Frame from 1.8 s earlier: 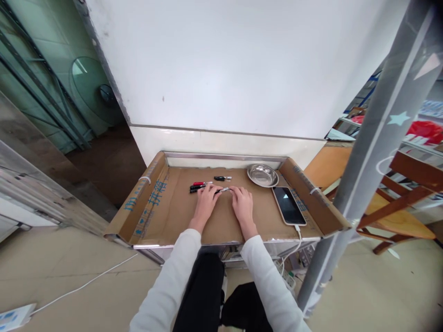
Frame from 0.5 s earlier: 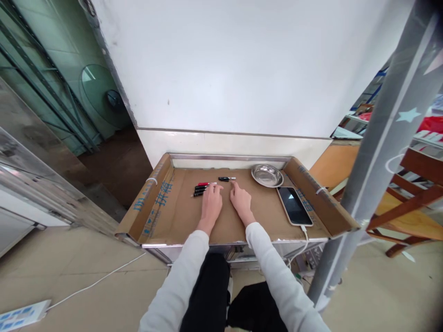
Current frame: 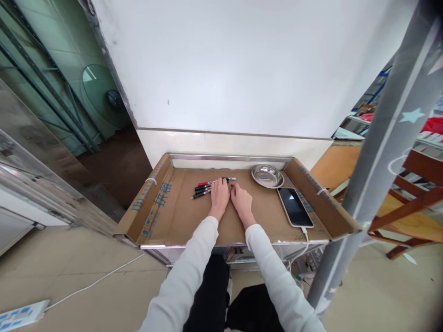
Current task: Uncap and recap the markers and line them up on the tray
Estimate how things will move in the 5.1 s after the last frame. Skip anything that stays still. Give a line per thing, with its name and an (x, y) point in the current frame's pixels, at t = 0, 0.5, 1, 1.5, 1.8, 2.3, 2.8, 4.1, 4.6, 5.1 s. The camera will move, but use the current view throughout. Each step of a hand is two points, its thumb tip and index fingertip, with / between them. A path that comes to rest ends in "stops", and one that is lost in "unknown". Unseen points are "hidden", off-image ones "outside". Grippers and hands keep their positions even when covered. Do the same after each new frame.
black marker: (228, 179) (228, 179) (228, 179) (228, 179) (228, 179) (228, 179) (228, 179) (228, 183) (229, 193) (212, 196)
thin pen refill: hidden hidden (233, 185) (232, 183) (233, 183) (236, 183) (237, 183) (239, 185) (239, 193) hidden
left hand: (225, 186)/(226, 184) (226, 187)/(228, 187) (231, 188)/(233, 184) (230, 185)/(234, 183) (230, 185)/(233, 184) (229, 183)/(230, 182) (230, 183)/(232, 183) (232, 189)/(234, 181) (232, 196)/(234, 195) (219, 197)/(219, 195)
right hand: (234, 190)/(233, 187) (236, 189)/(235, 189) (237, 186)/(234, 185) (235, 186)/(232, 183) (236, 187)/(233, 184) (240, 186)/(237, 183) (240, 186)/(237, 183) (244, 186)/(239, 184) (244, 196)/(239, 194) (233, 205)/(231, 186)

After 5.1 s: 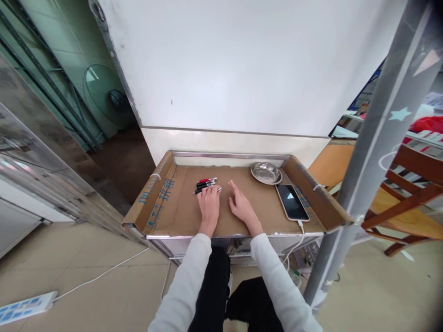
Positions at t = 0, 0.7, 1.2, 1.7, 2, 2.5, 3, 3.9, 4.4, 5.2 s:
black marker: (213, 191) (203, 193) (203, 193) (203, 192) (224, 190) (233, 181) (227, 176) (229, 182) stops
left hand: (220, 192)/(220, 190) (222, 195)/(225, 193) (221, 199)/(225, 198) (205, 199)/(205, 191) (226, 193)/(227, 187) (233, 184)/(234, 177) (222, 175)/(218, 167) (224, 187)/(230, 184) (233, 186)/(234, 184) (228, 185)/(228, 182)
right hand: (232, 199)/(231, 181) (238, 197)/(235, 191) (238, 196)/(236, 191) (239, 194)/(235, 193) (227, 184)/(224, 186) (235, 182)/(233, 181) (238, 182)/(236, 179) (234, 185)/(234, 182) (235, 183)/(232, 178) (238, 187)/(236, 187)

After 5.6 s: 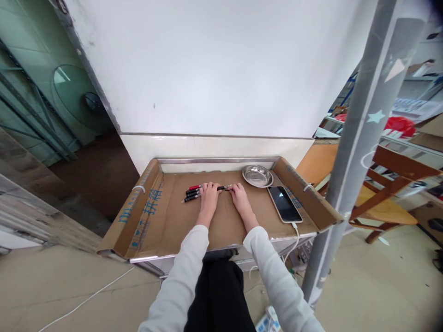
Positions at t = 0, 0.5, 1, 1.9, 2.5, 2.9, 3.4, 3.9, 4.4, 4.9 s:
black marker: (193, 197) (195, 195) (198, 202) (221, 184) (220, 182) (223, 191) (220, 191) (223, 191) stops
left hand: (220, 191)/(220, 188) (199, 198)/(203, 192) (203, 206)/(203, 203) (221, 181)/(217, 175) (209, 177)/(209, 172) (219, 192)/(221, 189) (216, 196)/(219, 194) (222, 195)/(222, 194) (218, 192)/(218, 192) (196, 198)/(196, 193)
right hand: (232, 190)/(227, 190) (231, 194)/(225, 193) (226, 195)/(220, 193) (231, 186)/(228, 184) (230, 187)/(227, 184) (234, 186)/(233, 181) (225, 197)/(219, 192) (229, 195)/(225, 194) (233, 192)/(233, 191) (233, 198)/(228, 197)

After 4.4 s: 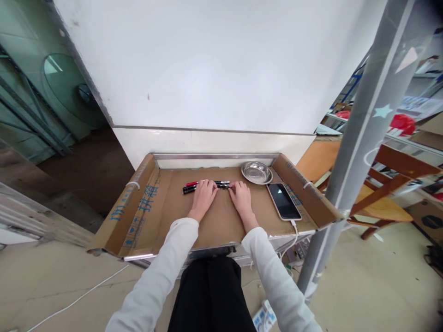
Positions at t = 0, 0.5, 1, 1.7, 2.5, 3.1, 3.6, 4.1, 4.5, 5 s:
black marker: (191, 191) (193, 190) (217, 194) (224, 188) (220, 194) (223, 194) (223, 190) stops
black marker: (192, 187) (192, 187) (192, 187) (192, 187) (192, 187) (192, 187) (192, 187) (193, 186) (197, 187) (217, 189)
left hand: (217, 189)/(216, 188) (194, 195)/(193, 189) (217, 197)/(219, 193) (217, 190)/(216, 183) (217, 196)/(219, 194) (222, 199)/(222, 196) (218, 191)/(218, 191) (195, 190)/(195, 185) (201, 189)/(198, 188) (220, 192)/(219, 186)
right hand: (232, 188)/(231, 188) (232, 195)/(226, 193) (226, 186)/(222, 186) (230, 186)/(227, 184) (225, 195)/(221, 194) (228, 196)/(226, 196) (231, 191)/(230, 191) (223, 194)/(223, 192) (225, 189)/(223, 189) (224, 186)/(222, 184)

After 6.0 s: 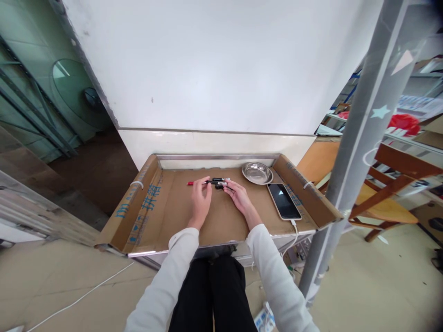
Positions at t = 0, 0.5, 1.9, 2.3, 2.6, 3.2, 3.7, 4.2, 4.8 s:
red marker: (192, 184) (192, 184) (192, 184) (198, 183) (199, 186) (225, 192) (225, 194) stops
black marker: (217, 183) (222, 189) stops
left hand: (209, 185)/(209, 180) (220, 199)/(224, 198) (219, 194)/(219, 192) (199, 189)/(198, 180) (199, 187)/(196, 187) (221, 192)/(218, 185) (221, 193)/(223, 190) (223, 199)/(224, 200) (222, 201)/(225, 199)
right hand: (229, 185)/(227, 181) (233, 187)/(230, 185) (233, 194)/(230, 193) (230, 196)/(228, 196) (230, 195)/(229, 195) (233, 193)/(230, 192) (231, 195)/(228, 194) (240, 191)/(240, 188) (231, 203)/(227, 196)

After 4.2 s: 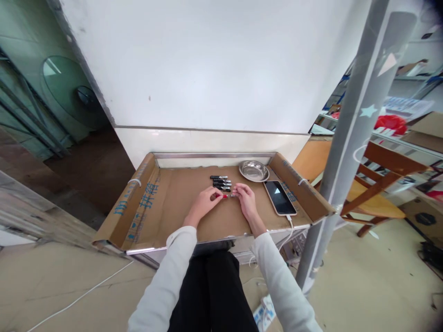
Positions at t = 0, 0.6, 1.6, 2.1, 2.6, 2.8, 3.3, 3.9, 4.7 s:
left hand: (220, 196)/(222, 197) (220, 198)/(222, 197) (201, 192)/(202, 188) (200, 192)/(202, 188) (210, 195)/(214, 192) (215, 197)/(217, 193) (218, 199)/(217, 197) (219, 192)/(219, 191) (218, 190)/(219, 190)
right hand: (238, 188)/(237, 185) (229, 200)/(225, 193) (239, 196)/(237, 194) (238, 196)/(237, 195) (238, 194)/(236, 189) (235, 195)/(230, 193) (231, 198)/(230, 196) (227, 192)/(225, 191) (228, 192)/(225, 191)

